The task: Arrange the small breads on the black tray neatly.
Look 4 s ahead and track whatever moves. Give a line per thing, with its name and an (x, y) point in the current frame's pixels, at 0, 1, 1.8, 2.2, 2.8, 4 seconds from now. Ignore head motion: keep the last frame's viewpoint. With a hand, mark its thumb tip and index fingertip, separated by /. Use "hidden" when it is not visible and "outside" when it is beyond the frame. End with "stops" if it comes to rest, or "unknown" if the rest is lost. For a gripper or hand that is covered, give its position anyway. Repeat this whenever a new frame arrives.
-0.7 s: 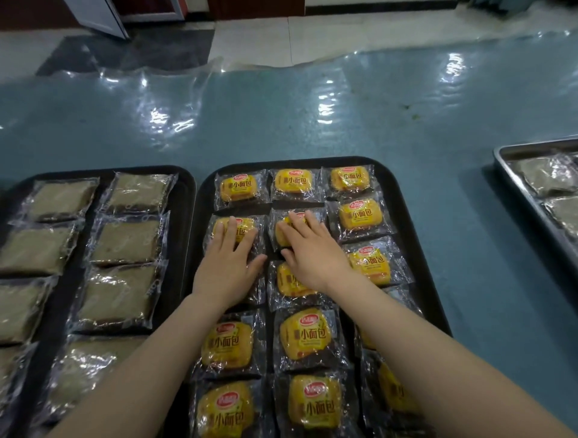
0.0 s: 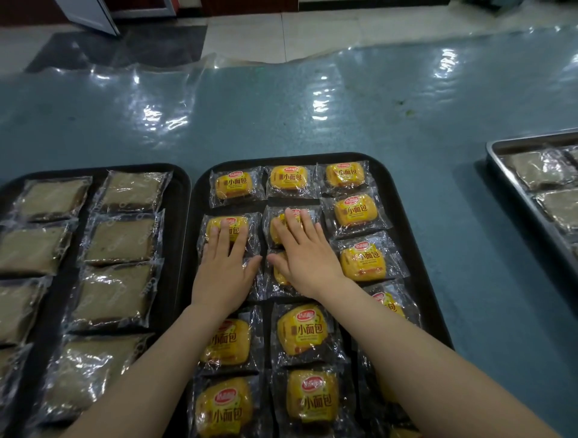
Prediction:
small yellow bread in clear wrapper: (291, 273) (294, 267) stops
left hand: (257, 255)/(242, 221) (268, 209)/(254, 177) (317, 268)/(306, 227) (320, 280)/(310, 236) (339, 348)/(316, 285) (362, 432)/(342, 371)
right hand: (270, 251)/(277, 216) (301, 197)/(306, 168) (344, 239)/(350, 205) (349, 256)/(359, 224) (351, 319)/(363, 271) (386, 421)/(405, 360)

